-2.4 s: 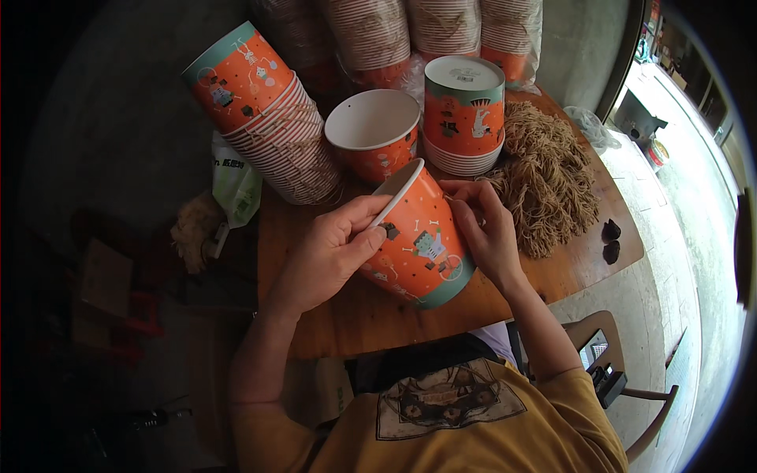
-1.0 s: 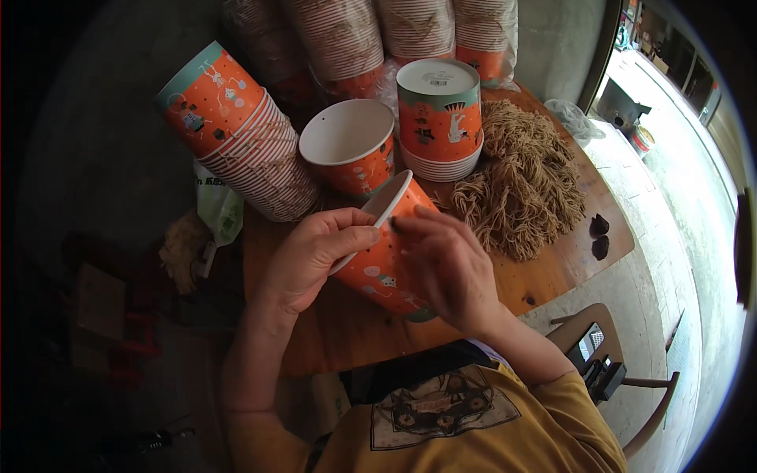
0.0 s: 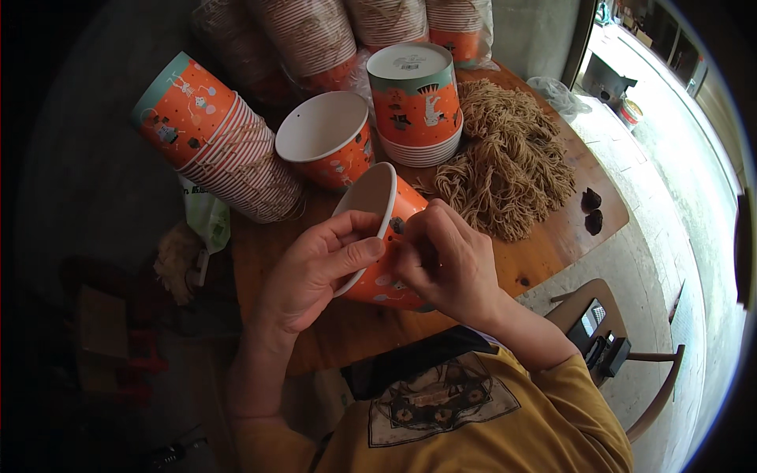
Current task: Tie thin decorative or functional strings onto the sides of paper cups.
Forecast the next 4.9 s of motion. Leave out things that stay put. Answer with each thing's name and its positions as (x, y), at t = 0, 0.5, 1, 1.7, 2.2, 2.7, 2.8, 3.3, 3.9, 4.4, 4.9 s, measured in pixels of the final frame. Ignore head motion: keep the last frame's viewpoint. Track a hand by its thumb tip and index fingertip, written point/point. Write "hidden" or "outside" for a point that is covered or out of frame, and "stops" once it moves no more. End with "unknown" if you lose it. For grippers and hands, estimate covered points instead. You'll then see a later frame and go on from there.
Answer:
orange patterned paper cup: (381, 234) (385, 232) (325, 213) (332, 215) stops
thin tan string: hidden hidden (386, 255) (378, 229) (379, 217) (388, 211) (389, 208) (390, 199) (381, 211) (384, 213) (392, 216)
left hand: (377, 239)/(389, 222) (381, 230)/(399, 223) (373, 233)/(370, 230) (371, 228)/(371, 217) (378, 209)/(382, 212) (381, 208)/(394, 214) (381, 205)/(394, 213) (381, 206)/(392, 208) (381, 221)/(386, 205) (380, 223)/(380, 200) (386, 229)/(388, 198)
right hand: (406, 243)/(417, 238) (413, 239)/(425, 234) (389, 242)/(394, 234) (379, 221)/(379, 223) (384, 219)/(377, 209) (380, 180)/(379, 174) (390, 182)/(395, 171) (394, 219)/(403, 223) (395, 211)/(393, 194) (397, 214)/(398, 202) (403, 218)/(405, 203)

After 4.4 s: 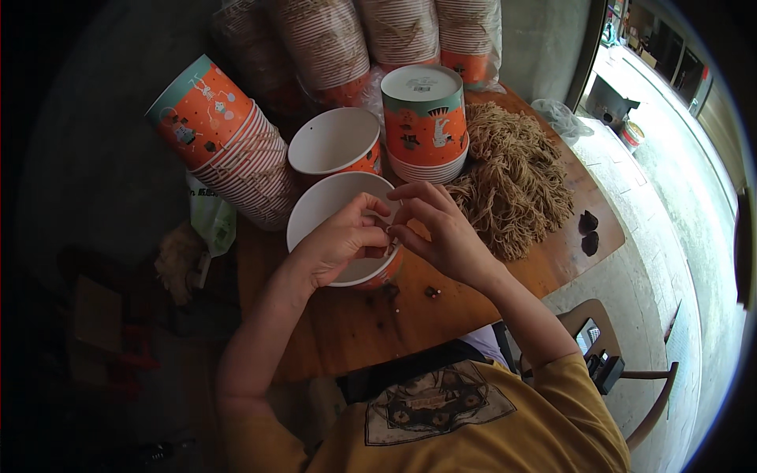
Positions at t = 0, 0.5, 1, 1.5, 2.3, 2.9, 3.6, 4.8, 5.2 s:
thin tan string: (392, 228) (399, 231) (391, 236) (393, 238) (398, 238) (403, 233) (407, 240) stops
left hand: (387, 238)/(388, 215) (392, 244)/(396, 214) (380, 234)/(390, 204) (387, 239)/(384, 230) (392, 241)/(394, 233) (393, 232)/(399, 239) (404, 230)/(407, 237) (406, 238)/(407, 240) (404, 237)/(399, 232)
right hand: (404, 229)/(406, 218) (409, 234)/(412, 219) (400, 240)/(408, 231) (403, 242)/(409, 235) (403, 243)/(412, 236) (409, 236)/(411, 229) (414, 254)/(416, 240) (418, 230)/(416, 231) (420, 225)/(415, 231)

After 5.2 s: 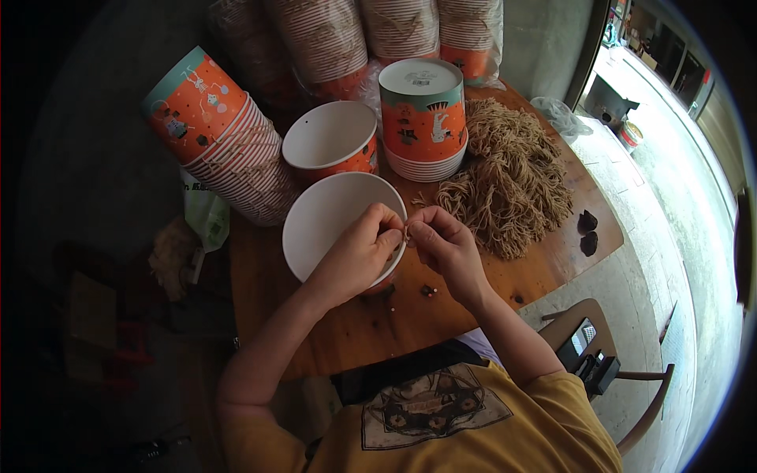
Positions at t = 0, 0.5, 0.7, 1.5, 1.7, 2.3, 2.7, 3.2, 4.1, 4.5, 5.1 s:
orange patterned paper cup: (345, 229) (345, 228) (345, 228) (350, 227) (348, 228) (350, 227) (346, 226) (334, 219) (347, 216) (335, 230) (317, 234)
thin tan string: (406, 233) (406, 231) (408, 232) (410, 232) (409, 233) (407, 234) (425, 211) (374, 237) (348, 230) (341, 229) (361, 230)
left hand: (400, 235)/(394, 229) (401, 234)/(395, 234) (401, 229)/(394, 231) (399, 225)/(395, 216) (394, 221)/(391, 214) (399, 226)/(392, 218) (400, 259)/(383, 248) (384, 259)/(381, 234) (341, 283)/(348, 268) (269, 256)/(280, 259) (261, 216)/(276, 211)
right hand: (416, 222)/(411, 229) (417, 224)/(410, 231) (420, 226)/(414, 233) (423, 236)/(420, 241) (420, 239)/(419, 242) (416, 234)/(424, 231) (445, 208)/(440, 207) (380, 225)/(370, 215) (361, 301)/(342, 308) (515, 189)/(484, 175) (497, 185)/(483, 200)

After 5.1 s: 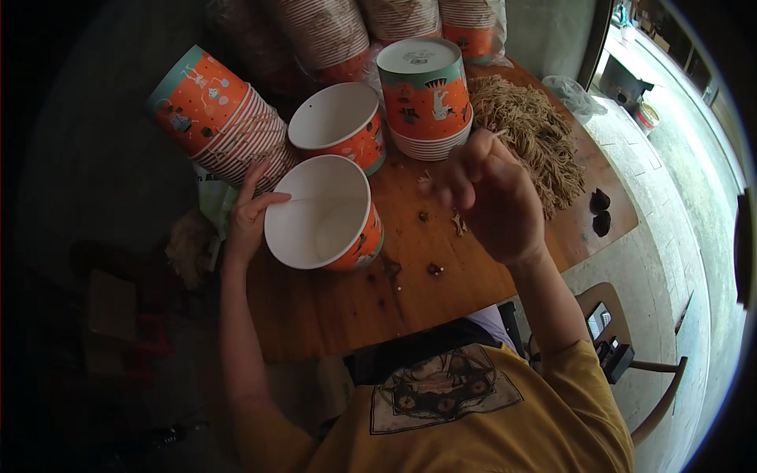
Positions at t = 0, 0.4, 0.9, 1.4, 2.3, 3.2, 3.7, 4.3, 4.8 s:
orange patterned paper cup: (325, 215) (333, 210) (335, 211) (331, 210) (331, 209) (335, 209) (339, 211) (342, 211) (344, 208)
thin tan string: (362, 208) (379, 207) (354, 189) (350, 187) (345, 175) (351, 173) (371, 183) (374, 201) (379, 205)
left hand: (270, 199)/(284, 194) (355, 236)/(344, 220) (313, 230)/(318, 217) (320, 230)/(324, 215) (334, 232)/(335, 214) (358, 235)/(366, 214) (372, 225)/(369, 226) (371, 195)/(375, 188) (393, 214)/(395, 213)
right hand: (493, 155)/(480, 171) (422, 180)/(414, 183) (403, 209)/(400, 211) (370, 229)/(369, 221) (367, 231)/(372, 228) (374, 229)/(383, 227) (393, 240)/(402, 233) (387, 214)/(391, 213) (396, 179)/(392, 181)

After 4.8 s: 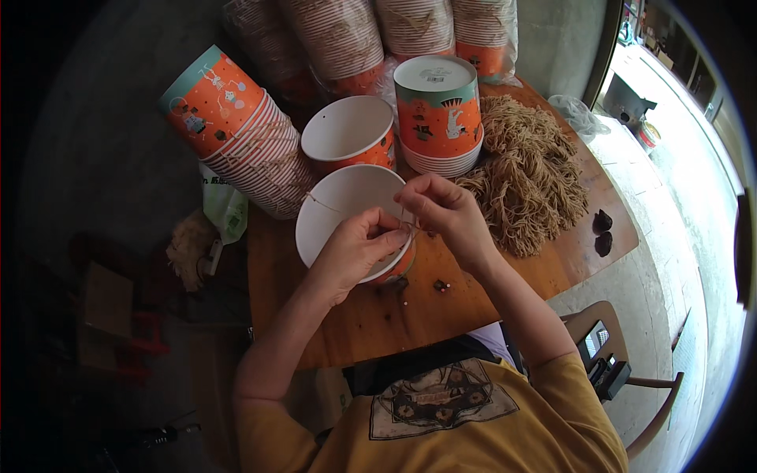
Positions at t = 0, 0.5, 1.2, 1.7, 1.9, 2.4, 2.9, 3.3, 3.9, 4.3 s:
thin tan string: (390, 221) (366, 199) (401, 194) (411, 192) (409, 195) (411, 215) (408, 215) (405, 207) stops
left hand: (404, 231)/(405, 230) (404, 214)/(410, 217) (407, 211)/(412, 219) (409, 216)/(415, 215) (406, 222)/(409, 215) (410, 231)/(406, 215) (409, 229)/(405, 207) (392, 225)/(393, 208) (405, 225)/(402, 221) (407, 224)/(402, 220)
right hand: (409, 196)/(405, 198) (400, 195)/(390, 191) (423, 202)/(431, 193) (402, 246)/(417, 237) (421, 232)/(423, 220) (430, 219)/(434, 212) (421, 232)/(423, 220) stops

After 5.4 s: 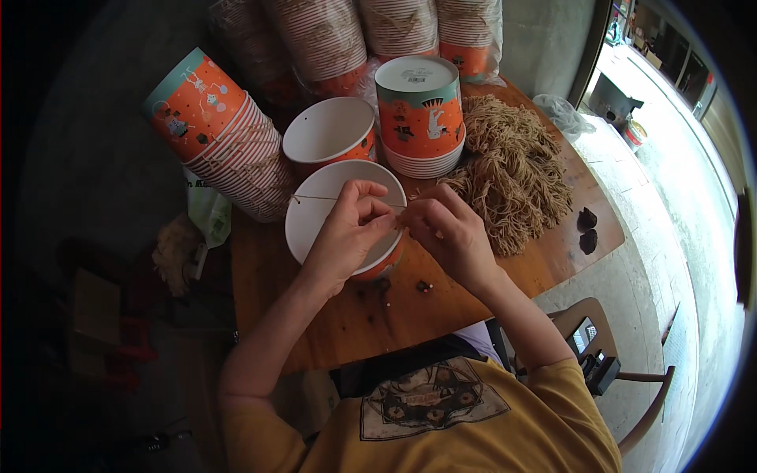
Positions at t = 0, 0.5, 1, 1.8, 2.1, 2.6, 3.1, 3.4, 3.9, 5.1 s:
orange patterned paper cup: (345, 219) (345, 218) (345, 218) (346, 218) (346, 218) (344, 219) (343, 218) (343, 218) (344, 219) (319, 232)
thin tan string: (394, 209) (386, 205) (393, 212) (397, 216) (397, 215) (394, 215) (391, 209) (391, 209) (393, 209) (309, 188)
left hand: (393, 216)/(385, 193) (394, 213)/(372, 193) (390, 214)/(373, 194) (396, 225)/(386, 200) (393, 231)/(388, 208) (378, 222)/(379, 213) (378, 221)/(378, 216) (378, 222)/(379, 219) (381, 220)/(381, 216) (332, 252)/(332, 242)
right hand: (413, 224)/(410, 212) (414, 229)/(408, 216) (413, 216)/(409, 221) (413, 210)/(407, 214) (405, 222)/(408, 223) (405, 228)/(408, 226) (414, 214)/(411, 218) (422, 206)/(417, 217) (412, 233)/(417, 221) (345, 189)/(338, 183)

